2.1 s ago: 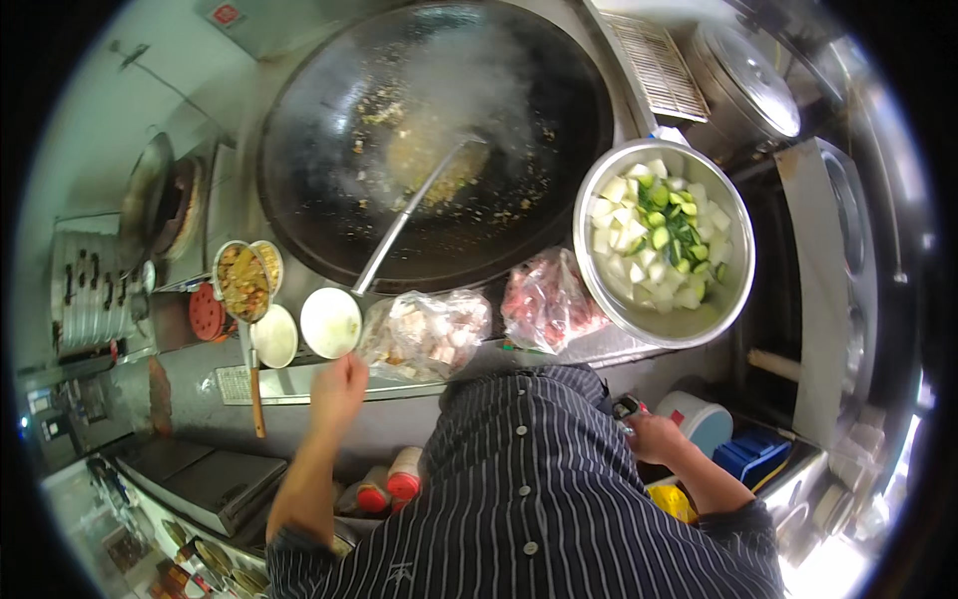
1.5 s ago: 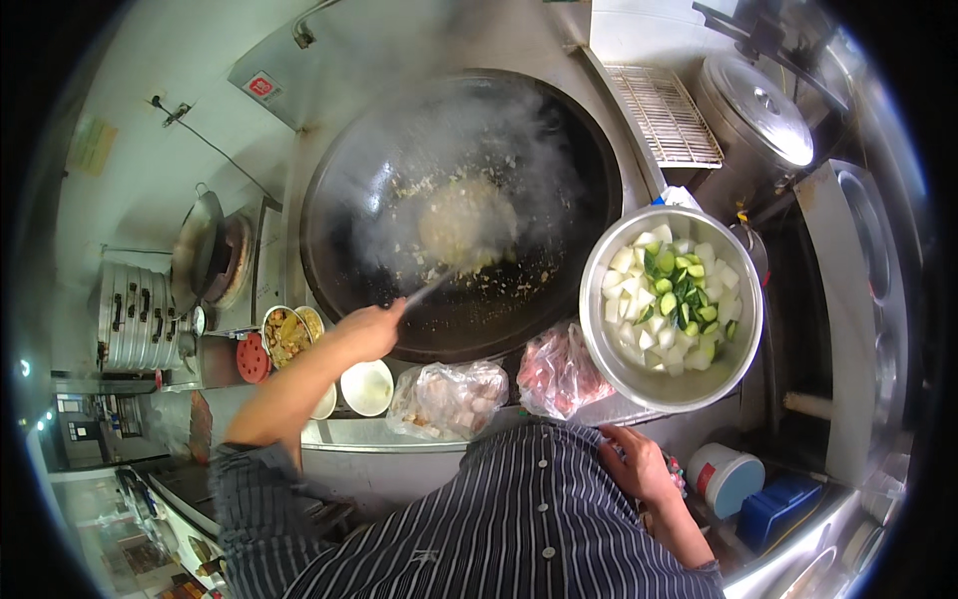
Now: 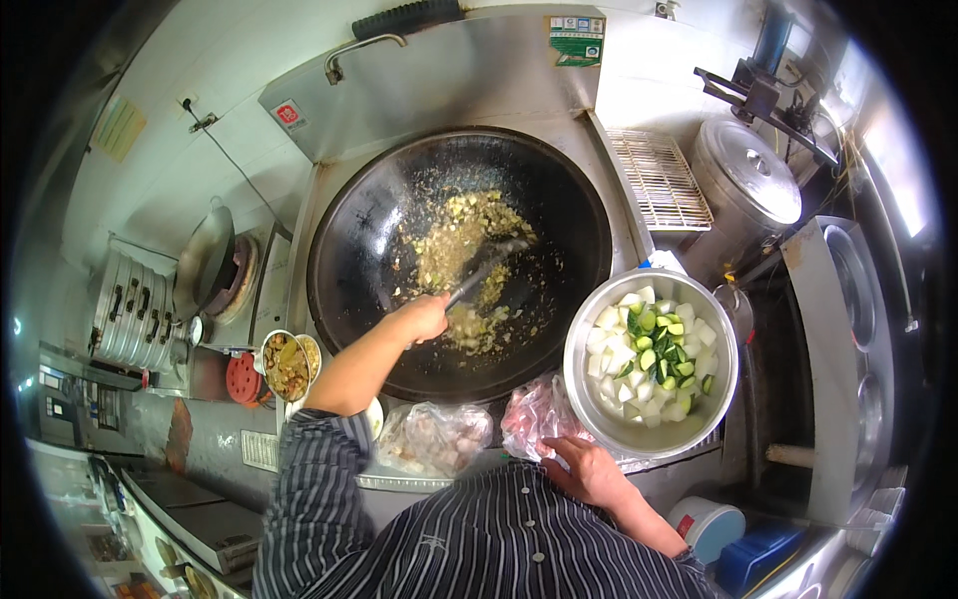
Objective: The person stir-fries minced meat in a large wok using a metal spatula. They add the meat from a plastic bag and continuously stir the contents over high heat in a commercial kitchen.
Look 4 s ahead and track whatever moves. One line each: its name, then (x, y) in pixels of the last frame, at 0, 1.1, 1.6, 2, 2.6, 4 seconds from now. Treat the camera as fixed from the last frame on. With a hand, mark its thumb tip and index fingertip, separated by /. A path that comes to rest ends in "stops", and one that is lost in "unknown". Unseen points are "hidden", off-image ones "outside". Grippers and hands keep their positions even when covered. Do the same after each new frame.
long metal spatula: (473, 277) (436, 261) (457, 267) (412, 274) (455, 277) (443, 329)
plastic bag of red meat: (540, 416) (540, 416) (540, 416) (540, 416) (540, 418) (516, 433)
left hand: (439, 318)/(445, 295) (419, 312)/(421, 302) (431, 311)/(431, 311) (381, 295)/(382, 292) (439, 322)/(438, 306) (471, 377)/(469, 382)
right hand: (550, 467)/(550, 443) (488, 441)/(480, 410) (540, 456)/(539, 436) (563, 455)/(562, 439) (567, 468)/(567, 444) (598, 430)/(591, 452)

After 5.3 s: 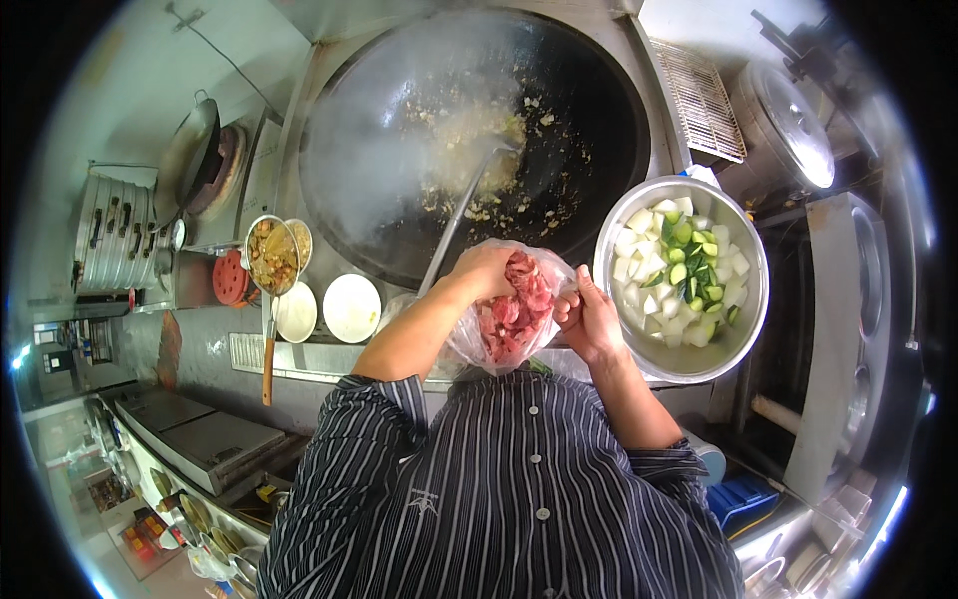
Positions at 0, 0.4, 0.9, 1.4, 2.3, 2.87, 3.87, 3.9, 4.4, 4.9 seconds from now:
plastic bag of red meat: (509, 310) (510, 304) (510, 304) (505, 292) (513, 299) (524, 302) (513, 296) (512, 295) (529, 295) (512, 300)
portion of meat pieces: (519, 271) (519, 269) (519, 265) (472, 214) (497, 181) stops
left hand: (509, 289)/(515, 255) (541, 302)/(526, 260) (532, 248)/(533, 260) (449, 197)/(472, 198) (498, 206)/(507, 208) (535, 248)/(525, 234) (498, 234)/(481, 224) (508, 243)/(479, 224) (537, 242)/(525, 233) (482, 187)/(490, 195)
right hand: (585, 267)/(574, 287) (557, 272)/(548, 289) (567, 242)/(552, 251) (560, 234)/(549, 246) (569, 233)/(563, 246) (556, 243)/(557, 258) (573, 238)/(572, 253) (572, 238)/(571, 251) (553, 248)/(554, 260) (567, 244)/(565, 252)

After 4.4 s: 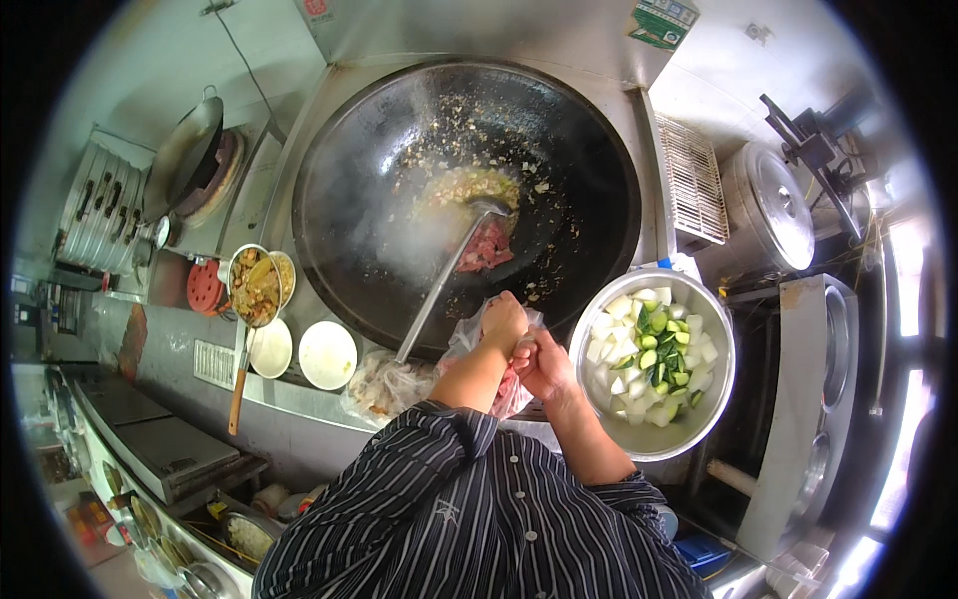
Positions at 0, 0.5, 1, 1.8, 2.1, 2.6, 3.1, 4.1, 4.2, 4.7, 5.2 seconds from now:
long metal spatula: (446, 273) (446, 273) (446, 273) (446, 273) (446, 273) (446, 273) (446, 273) (453, 223) (464, 217) (447, 187) (424, 206)
plastic bag of red meat: (501, 364) (486, 372) (491, 362) (494, 384) (493, 381) (502, 380) (534, 425) (521, 395) stops
portion of meat pieces: (486, 247) (486, 247) (486, 247) (486, 247) (486, 247) (486, 247) (486, 247) (512, 205) (516, 164) (500, 197) (456, 222)
left hand: (516, 311)/(505, 301) (472, 256)/(478, 263) (528, 390)/(538, 368) (511, 342)/(510, 335) (494, 285)/(464, 251) (436, 341)/(436, 334) (528, 395)/(533, 381) (423, 252)/(422, 240) (456, 253)/(449, 228) (420, 228)/(415, 225) (390, 218)/(388, 217)
right hand: (532, 326)/(532, 338) (547, 324)/(543, 332) (544, 356)/(543, 366) (558, 364)/(556, 376) (556, 368)/(551, 380) (603, 391)/(599, 411) (591, 437)/(583, 454) (576, 419)/(579, 418) stops

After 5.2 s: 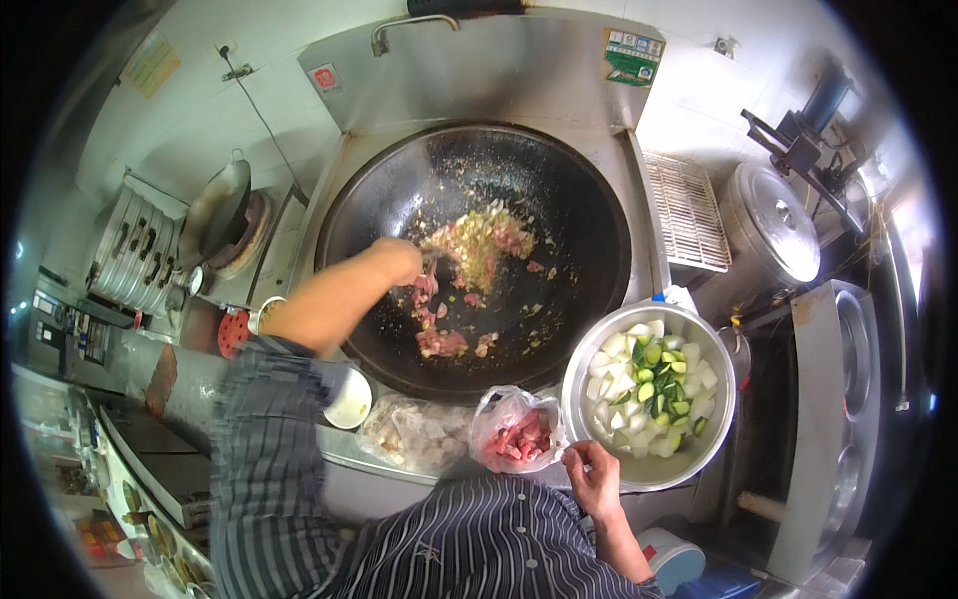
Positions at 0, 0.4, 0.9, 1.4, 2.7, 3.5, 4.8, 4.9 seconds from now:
long metal spatula: (428, 264) (450, 302) (477, 299) (482, 267) (461, 340) (485, 325) (516, 297) (475, 263)
portion of meat pieces: (460, 277) (462, 254) (465, 237) (477, 251) (459, 259) (443, 256) (446, 270) (453, 264)
left hand: (398, 275)/(396, 274) (391, 312)/(401, 305) (424, 325)/(433, 305) (442, 303)/(451, 281) (454, 370)/(447, 374) (338, 453)/(335, 459) (336, 437)/(333, 456) (334, 436)/(333, 455)
right hand: (568, 454)/(570, 453) (568, 443)/(569, 442) (567, 443)/(568, 441) (575, 444)/(576, 442) (486, 420)/(489, 369) (540, 318)/(534, 317) (543, 292)/(538, 290) (514, 273)/(510, 269)

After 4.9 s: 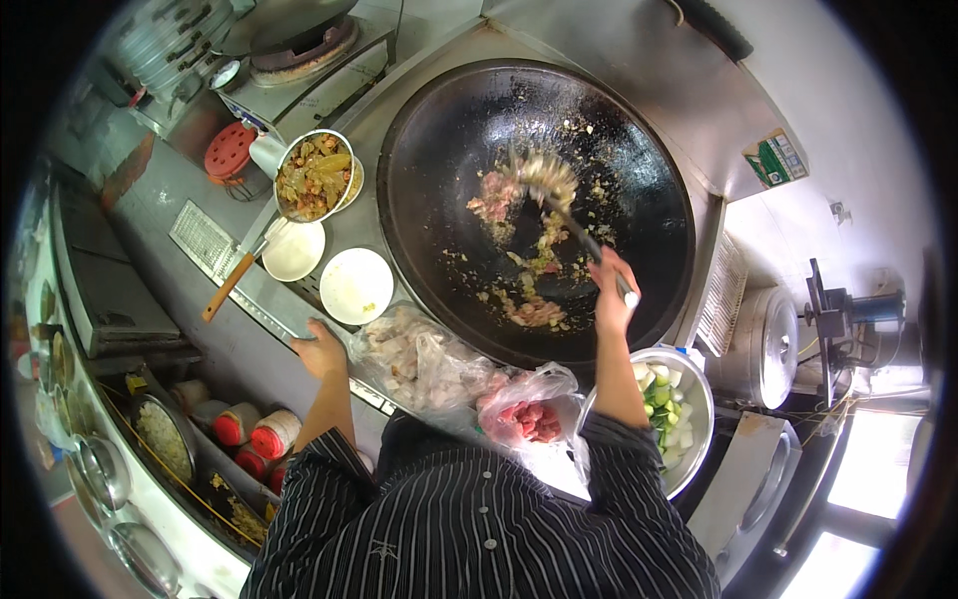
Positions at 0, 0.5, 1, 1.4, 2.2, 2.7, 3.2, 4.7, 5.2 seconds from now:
long metal spatula: (576, 229) (611, 270) (587, 302) (566, 212) (574, 279) (560, 221) (585, 208) (598, 284) (562, 207)
portion of meat pieces: (525, 205) (538, 215) (538, 217) (542, 180) (563, 198) (555, 208) (554, 191) (555, 211) (539, 206)
right hand: (607, 263)/(605, 256) (652, 289)/(646, 284) (646, 328)/(639, 321) (589, 235)/(585, 231) (611, 305)/(606, 297) (568, 253)/(567, 246) (607, 230)/(601, 227) (635, 312)/(629, 305) (594, 241)/(591, 234)

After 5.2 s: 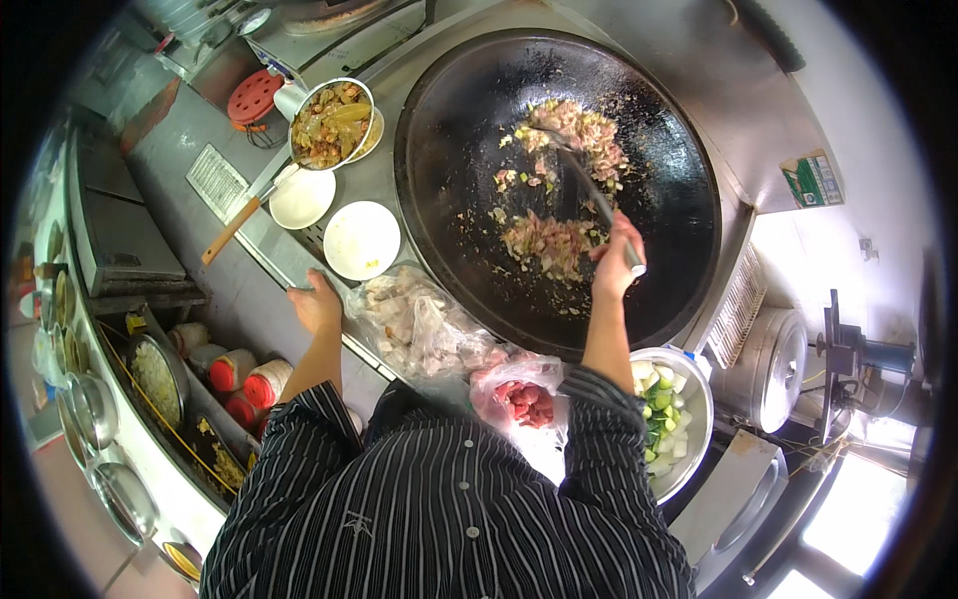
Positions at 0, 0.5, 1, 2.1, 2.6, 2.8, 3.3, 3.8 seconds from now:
long metal spatula: (588, 186) (640, 209) (622, 264) (607, 276) (578, 203) (610, 278) (594, 287) (582, 221)
portion of meat pieces: (564, 181) (553, 179) (558, 180) (589, 174) (575, 179) (574, 184) (583, 181) (594, 166)
right hand: (617, 226)/(614, 218) (670, 233)/(667, 226) (667, 301)/(660, 295) (650, 310)/(644, 303) (593, 239)/(592, 234) (641, 309)/(637, 302) (610, 327)/(608, 322) (601, 251)/(599, 244)

